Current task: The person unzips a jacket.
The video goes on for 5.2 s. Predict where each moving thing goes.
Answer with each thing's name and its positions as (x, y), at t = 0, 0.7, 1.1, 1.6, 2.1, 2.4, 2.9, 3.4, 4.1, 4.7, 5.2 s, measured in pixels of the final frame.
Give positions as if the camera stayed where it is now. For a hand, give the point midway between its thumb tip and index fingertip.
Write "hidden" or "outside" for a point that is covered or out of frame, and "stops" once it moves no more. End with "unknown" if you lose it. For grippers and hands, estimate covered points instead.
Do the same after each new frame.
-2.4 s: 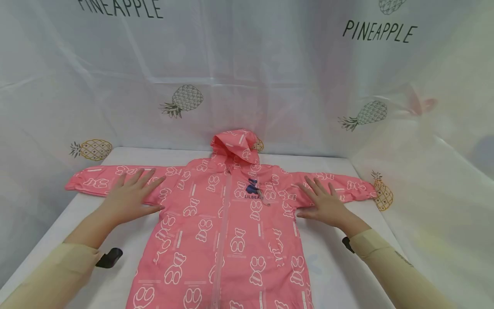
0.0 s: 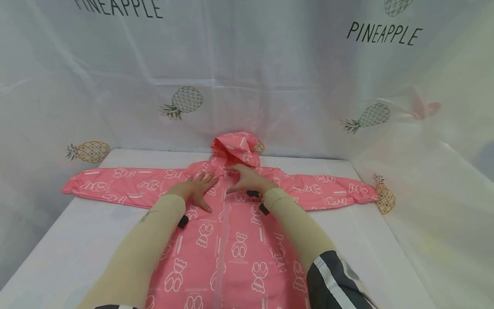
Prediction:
right hand: (225, 181) (225, 181) (225, 184) (224, 182) (226, 184) (228, 185) (230, 186) (231, 186) (234, 195) (234, 203) (234, 208)

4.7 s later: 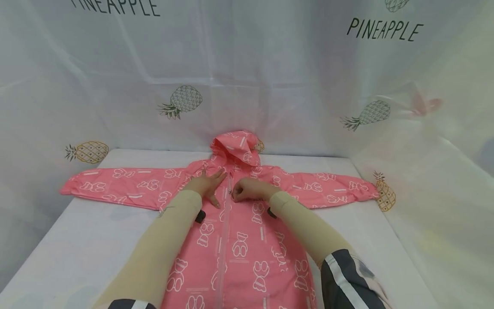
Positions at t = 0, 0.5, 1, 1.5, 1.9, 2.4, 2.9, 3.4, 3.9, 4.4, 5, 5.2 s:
left hand: (223, 191) (222, 192) (223, 191) (222, 192) (223, 191) (221, 195) (218, 209) (217, 224) (217, 224) unknown
right hand: (234, 202) (234, 207) (233, 212) (233, 218) (234, 224) (234, 228) (235, 227) (234, 230) (234, 231) (234, 237) (233, 248) (233, 252)

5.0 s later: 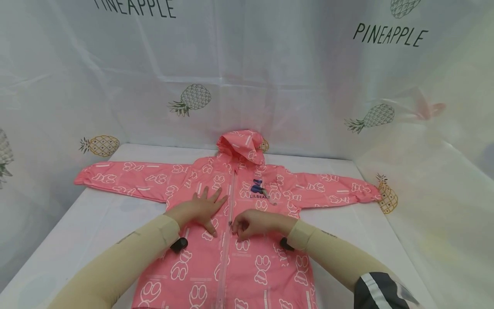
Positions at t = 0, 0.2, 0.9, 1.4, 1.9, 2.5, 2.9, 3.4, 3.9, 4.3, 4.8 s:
right hand: (237, 241) (237, 245) (234, 262) (234, 270) (234, 281) (235, 298) outside outside outside (238, 302) (236, 306)

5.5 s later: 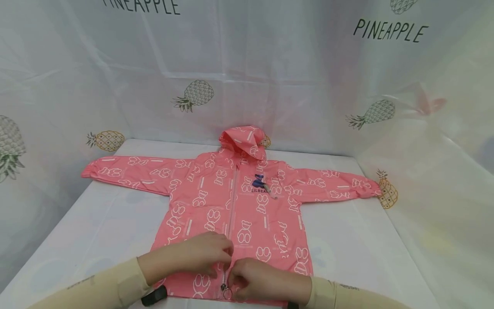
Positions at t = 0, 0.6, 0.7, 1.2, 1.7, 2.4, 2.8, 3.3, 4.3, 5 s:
left hand: (218, 281) (216, 287) (215, 290) (211, 292) (211, 294) (217, 290) (218, 292) (218, 289) (219, 276) (218, 280)

